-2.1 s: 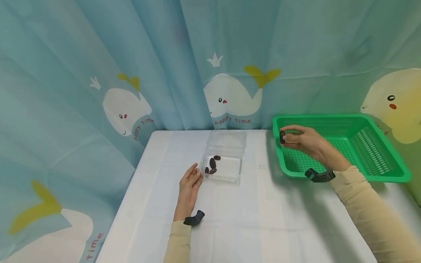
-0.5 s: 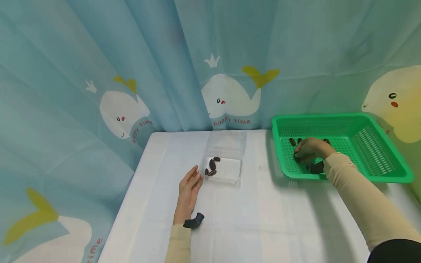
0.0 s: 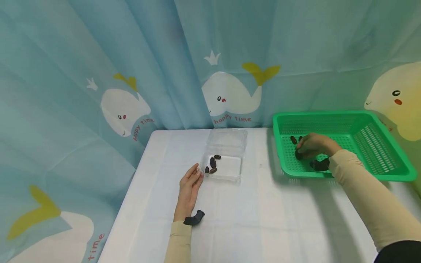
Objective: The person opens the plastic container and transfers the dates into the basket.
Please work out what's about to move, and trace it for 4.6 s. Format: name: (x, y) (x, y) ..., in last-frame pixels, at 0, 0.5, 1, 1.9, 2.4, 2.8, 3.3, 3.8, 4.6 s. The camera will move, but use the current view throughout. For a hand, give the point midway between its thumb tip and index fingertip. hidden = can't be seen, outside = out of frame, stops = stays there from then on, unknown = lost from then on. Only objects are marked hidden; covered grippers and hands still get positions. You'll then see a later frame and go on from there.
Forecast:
right hand: (299, 150) (293, 136) (275, 137) (225, 156) (217, 159) (216, 161) (215, 165) stops

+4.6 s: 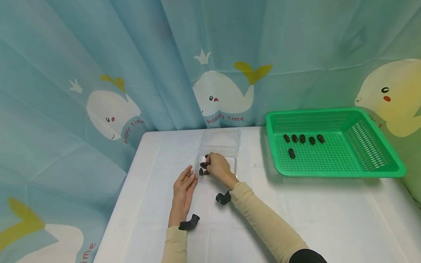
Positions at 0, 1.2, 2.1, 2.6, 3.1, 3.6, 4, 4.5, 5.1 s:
large dark brown date: (204, 165) (215, 155) (267, 136) (286, 138) (297, 147) (299, 152) stops
right hand: (208, 166) (218, 154) (271, 135) (289, 133) (296, 141) (298, 149) (299, 149) (300, 146) (290, 135)

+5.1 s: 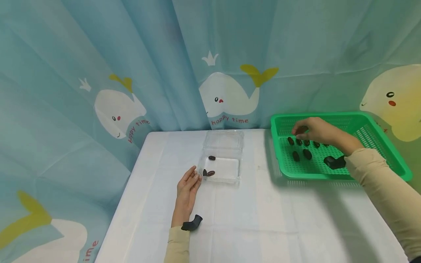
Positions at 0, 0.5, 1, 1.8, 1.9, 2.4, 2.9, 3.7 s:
reddish brown date: (210, 173) (210, 173) (210, 173) (210, 173) (210, 173) (211, 171) (211, 170) (218, 164)
right hand: (295, 137) (278, 141) (242, 155) (209, 169) (207, 171) (205, 174) (206, 174) (212, 170)

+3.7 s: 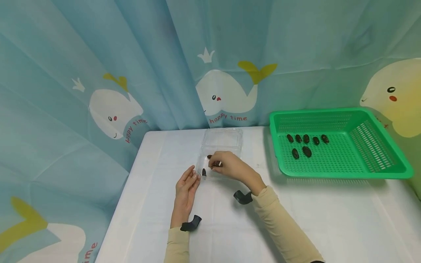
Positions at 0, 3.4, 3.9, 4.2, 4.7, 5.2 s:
reddish brown date: (216, 164) hidden hidden (319, 150) stops

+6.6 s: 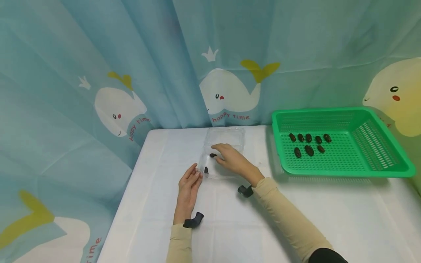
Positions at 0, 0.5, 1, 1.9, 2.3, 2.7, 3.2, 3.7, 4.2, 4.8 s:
small dark brown date: (213, 155) (211, 155) (210, 155) (210, 157) (211, 158) (212, 158) (214, 157) (227, 150) (248, 138) (284, 129)
right hand: (212, 153) (210, 156) (210, 159) (211, 163) (209, 161) (211, 161) (213, 157) (226, 149) (249, 136) (285, 126)

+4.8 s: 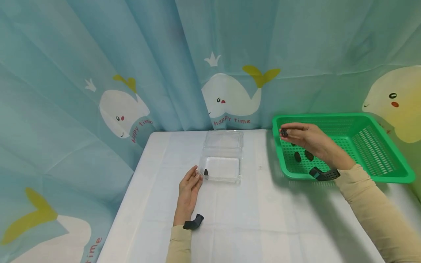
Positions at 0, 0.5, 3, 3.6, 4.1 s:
small dark brown date: (284, 132) (312, 134) (342, 153) stops
right hand: (285, 129) (313, 132) unknown

